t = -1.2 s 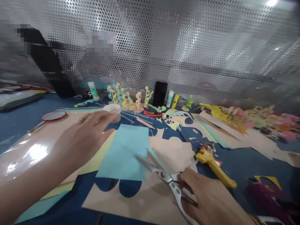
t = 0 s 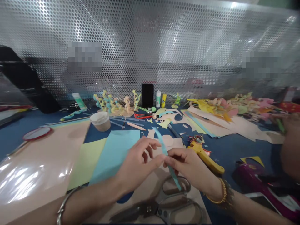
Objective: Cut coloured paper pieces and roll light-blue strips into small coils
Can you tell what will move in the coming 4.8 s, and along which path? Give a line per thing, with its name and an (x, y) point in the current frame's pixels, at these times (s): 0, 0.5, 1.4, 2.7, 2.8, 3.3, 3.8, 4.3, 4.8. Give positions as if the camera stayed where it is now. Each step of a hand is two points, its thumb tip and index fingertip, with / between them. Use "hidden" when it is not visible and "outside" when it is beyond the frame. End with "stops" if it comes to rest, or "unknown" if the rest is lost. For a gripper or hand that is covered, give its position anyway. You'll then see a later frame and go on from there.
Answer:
light-blue paper strip: (166, 157) (168, 164) (170, 159) (168, 158) (169, 160) (166, 159) (166, 160) stops
left hand: (161, 154)/(159, 149) (169, 163)/(164, 166) (165, 164)/(161, 153) (161, 164)/(170, 167) (163, 169)/(169, 167) (167, 162)/(167, 165) (165, 155)/(162, 162) (169, 161)/(165, 164) (168, 164)/(168, 164)
right hand: (163, 157)/(164, 166) (165, 170)/(166, 160) (173, 155)/(176, 154) (170, 161)/(171, 169) (168, 161)/(172, 170) (168, 161)/(168, 158) (170, 162)/(173, 161) (168, 164)/(169, 167) (168, 165)/(170, 166)

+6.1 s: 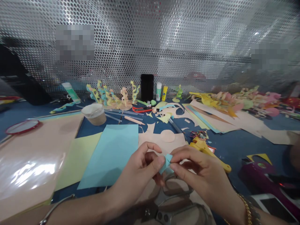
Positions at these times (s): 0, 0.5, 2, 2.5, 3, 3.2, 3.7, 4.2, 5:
light-blue paper strip: (167, 161) (170, 159) (168, 158) (167, 159) (165, 155) (156, 146) (147, 126) (151, 128) (153, 131)
left hand: (166, 155)/(162, 156) (173, 165)/(167, 163) (171, 170)/(169, 166) (168, 159)/(166, 163) (164, 153)/(163, 160) (155, 140)/(151, 140) (146, 129)/(145, 129) (152, 129)/(153, 133) (151, 134)/(150, 135)
right hand: (172, 164)/(171, 166) (171, 165)/(173, 165) (168, 168)/(171, 163) (169, 164)/(170, 165) (167, 154)/(167, 158) (158, 140)/(157, 146) (147, 124)/(147, 129) (151, 132)/(150, 128) (153, 135)/(154, 132)

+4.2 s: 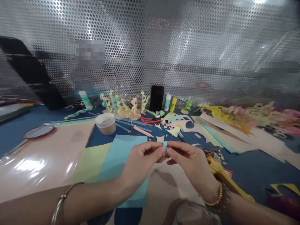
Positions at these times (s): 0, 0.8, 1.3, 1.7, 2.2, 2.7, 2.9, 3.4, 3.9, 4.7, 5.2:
light-blue paper strip: (165, 146) (167, 149) (167, 149) (168, 150) (167, 154) (166, 153) (162, 146) (166, 149) (166, 148) (165, 155) (166, 152)
left hand: (166, 147)/(167, 150) (164, 151)/(164, 152) (165, 151)/(165, 153) (165, 151)/(164, 152) (164, 161)/(171, 152) (167, 154)/(169, 151) (168, 155)/(170, 153) (167, 154)/(169, 155) (165, 150)/(167, 152) (166, 149)/(166, 154) (167, 154)/(164, 153)
right hand: (166, 150)/(164, 145) (167, 153)/(167, 149) (168, 153)/(165, 152) (166, 153)/(166, 154) (166, 157)/(167, 160) (166, 157)/(164, 162) (165, 157)/(163, 161) (165, 157)/(164, 160) (165, 159)/(165, 161) (163, 160)/(166, 162) (166, 151)/(166, 151)

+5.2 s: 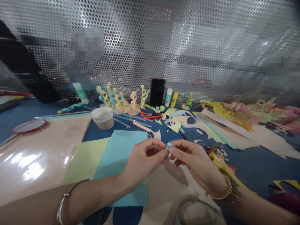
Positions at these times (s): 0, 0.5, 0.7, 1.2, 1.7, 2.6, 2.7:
left hand: (169, 151)/(166, 149) (168, 149)/(165, 148) (167, 145)/(166, 146) (168, 149)/(167, 147) (167, 147)/(165, 149) (170, 151)/(172, 147) (169, 151)/(171, 147)
right hand: (168, 147)/(168, 148) (168, 149)/(171, 149) (168, 149)/(170, 148) (168, 150)/(171, 150) (170, 147)/(169, 151) (170, 147)/(170, 155) (170, 146)/(170, 155)

